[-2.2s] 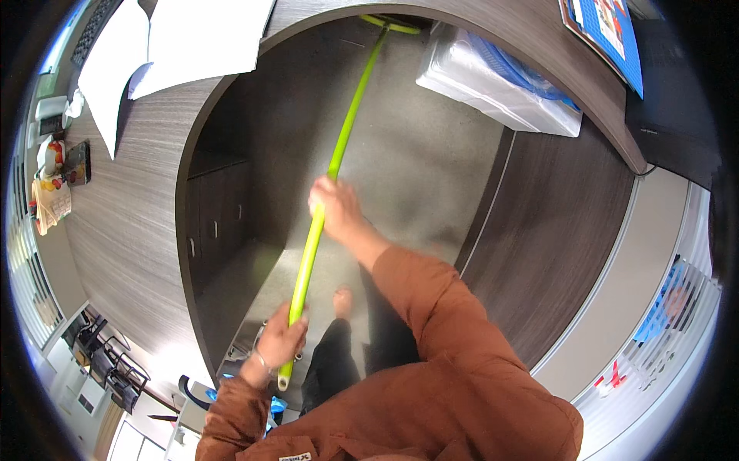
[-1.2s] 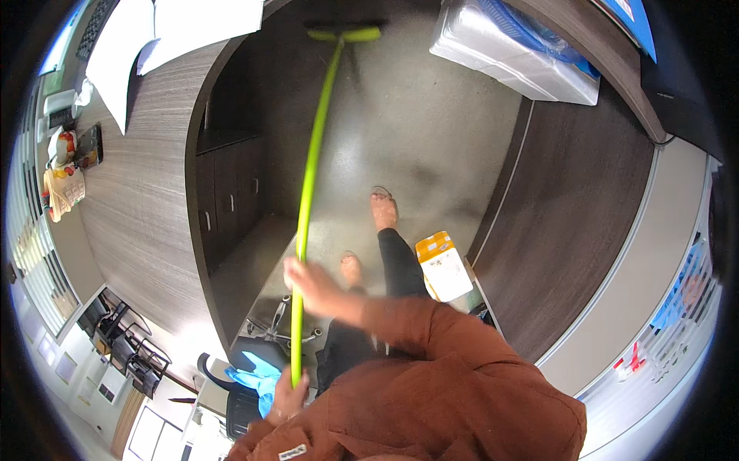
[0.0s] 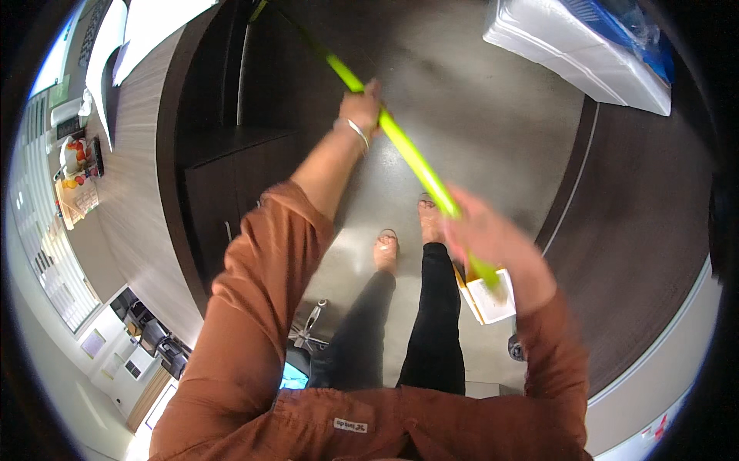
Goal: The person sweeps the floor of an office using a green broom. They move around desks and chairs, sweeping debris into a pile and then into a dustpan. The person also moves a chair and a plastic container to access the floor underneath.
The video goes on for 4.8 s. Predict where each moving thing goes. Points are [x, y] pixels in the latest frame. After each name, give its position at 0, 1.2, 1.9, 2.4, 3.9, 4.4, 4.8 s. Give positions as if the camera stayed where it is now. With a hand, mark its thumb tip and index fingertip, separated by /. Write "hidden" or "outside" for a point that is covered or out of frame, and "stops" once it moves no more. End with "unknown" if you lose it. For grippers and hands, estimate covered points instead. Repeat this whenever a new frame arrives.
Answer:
green broom: [375, 113] [379, 180] [402, 205] [410, 214] [387, 259] [382, 311] [408, 345]
left hand: [382, 82]/[383, 99] [404, 193]/[402, 201] [450, 263]/[439, 260] [438, 248]/[429, 247] [405, 264]/[396, 263] [412, 327]/[418, 323] [441, 352]/[438, 348]
right hand: [443, 221]/[433, 198] [473, 385]/[468, 372] [484, 432]/[487, 426] [430, 419]/[430, 418] [419, 400]/[426, 395] [444, 443]/[452, 441] outside

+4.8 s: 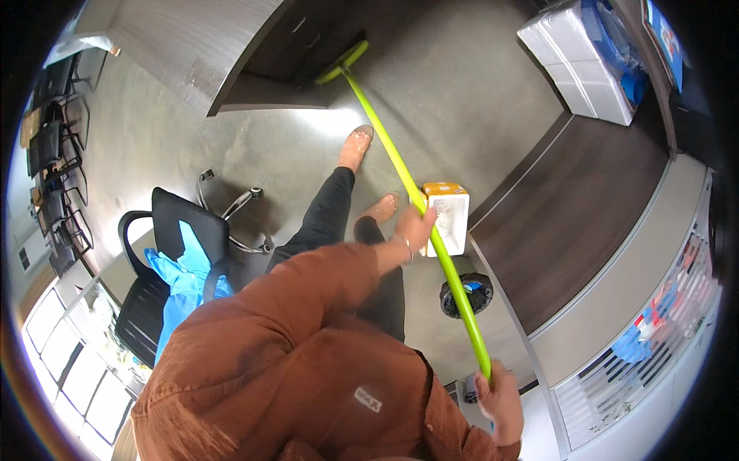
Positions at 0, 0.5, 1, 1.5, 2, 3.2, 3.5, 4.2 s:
green broom: [408, 184] [436, 200] [382, 230] [473, 231] [450, 235] [357, 234] [356, 241] [281, 203]
left hand: [434, 209]/[421, 216] [471, 230]/[456, 233] [397, 282]/[387, 282] [436, 276]/[428, 277] [407, 275]/[397, 283] [382, 242]/[387, 246] [399, 283]/[401, 289] [304, 212]/[314, 226]
right hand: [480, 374]/[487, 372] [496, 402]/[499, 400] [379, 407]/[385, 409] [412, 343]/[405, 350] [388, 382]/[383, 392] [453, 368]/[465, 367] [452, 401]/[463, 399] [361, 358]/[372, 355]

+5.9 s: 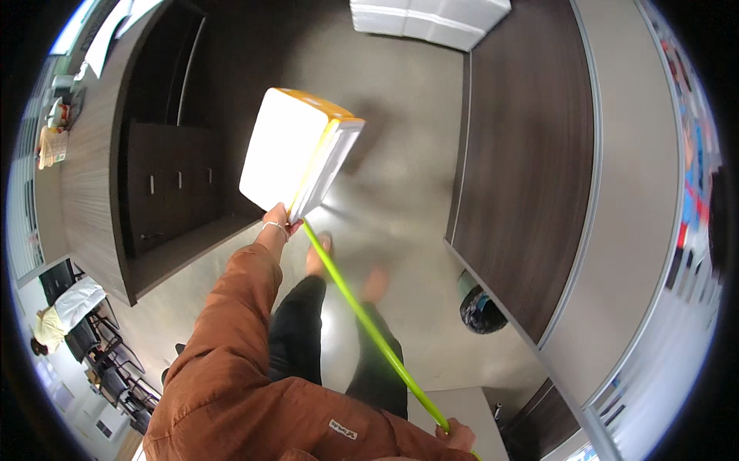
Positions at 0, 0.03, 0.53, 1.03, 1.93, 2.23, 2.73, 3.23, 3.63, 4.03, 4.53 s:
green broom: [352, 302] [350, 289] [388, 179] [384, 143] [391, 117] [385, 95] [334, 203] [315, 350] [291, 360] [215, 347] [283, 390]
white foam box with yellow tape: [298, 153] [290, 151] [268, 90] [296, 39] [325, 3] stops
black office chair draped with blue garment: [214, 415] [214, 415] [214, 415] [214, 415] [214, 415] [214, 415] [214, 415] [214, 415] [214, 415] [224, 421] [229, 412]
left hand: [282, 205]/[292, 210] [281, 202]/[290, 207] [278, 127]/[287, 132] [309, 48]/[314, 49] [257, 145]/[272, 148] [232, 270]/[244, 270] [286, 411]/[298, 405] [291, 460]/[298, 452] outside outside outside
right hand: [437, 428]/[446, 429] [437, 426]/[446, 427] [442, 379]/[448, 385] [489, 296]/[498, 307] [493, 238]/[506, 246] [519, 232]/[532, 232] [430, 257]/[447, 246] [391, 371]/[407, 363] [391, 408]/[408, 402] [265, 381]/[278, 377] [363, 454]/[376, 448]

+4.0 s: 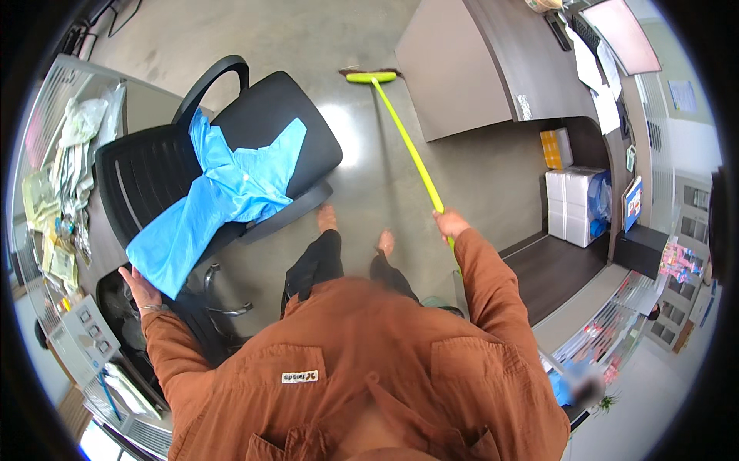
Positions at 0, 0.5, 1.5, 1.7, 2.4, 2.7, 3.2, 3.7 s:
green broom: [418, 161] [399, 235] [384, 310] [379, 324] [371, 353] [368, 347] [353, 309] [332, 210]
black office chair draped with blue garment: [219, 179] [226, 179] [276, 220] [297, 225] [410, 233] [428, 228] stops
left hand: [125, 268]/[143, 255] [137, 242]/[142, 242] [227, 291]/[229, 288] [237, 291]/[238, 288] [392, 305]/[387, 293] [434, 306]/[415, 287] [348, 300]/[348, 296] [214, 244]/[218, 248]
right hand: [433, 221]/[439, 228] [410, 332]/[412, 334] [343, 392]/[338, 393] [328, 394]/[325, 393] [352, 399]/[352, 398] [374, 402]/[375, 402] [378, 393]/[381, 393] [332, 255]/[337, 262]

